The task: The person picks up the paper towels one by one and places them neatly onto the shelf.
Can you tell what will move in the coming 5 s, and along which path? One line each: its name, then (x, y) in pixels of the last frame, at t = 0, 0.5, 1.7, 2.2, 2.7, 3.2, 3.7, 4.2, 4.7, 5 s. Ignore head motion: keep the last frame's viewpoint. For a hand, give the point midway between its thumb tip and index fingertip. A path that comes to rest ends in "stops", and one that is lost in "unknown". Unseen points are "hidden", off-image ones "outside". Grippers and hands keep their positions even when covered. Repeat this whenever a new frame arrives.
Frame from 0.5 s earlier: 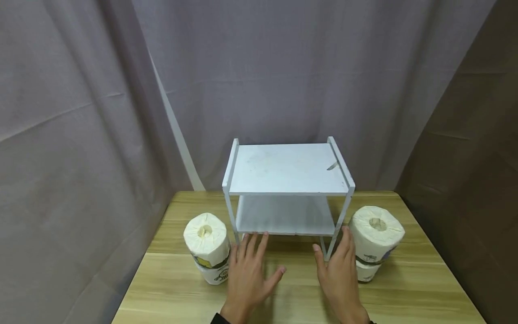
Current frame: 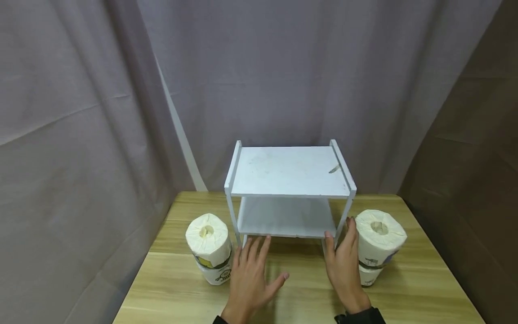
left hand: (286, 254) (290, 265) (286, 265) (267, 249) (243, 235) (228, 232) stops

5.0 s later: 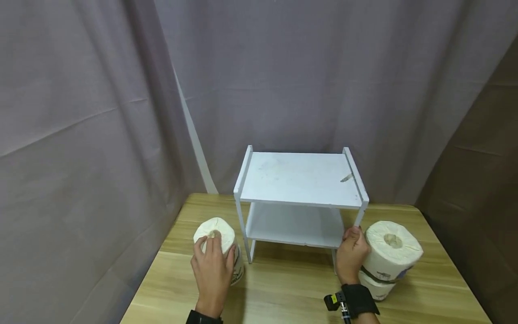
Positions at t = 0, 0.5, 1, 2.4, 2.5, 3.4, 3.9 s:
white wrapped paper roll with yellow label: (216, 243) (216, 245) (216, 244) (210, 230) (210, 229) (208, 229) (208, 225)
left hand: (236, 240) (235, 241) (235, 241) (228, 227) stops

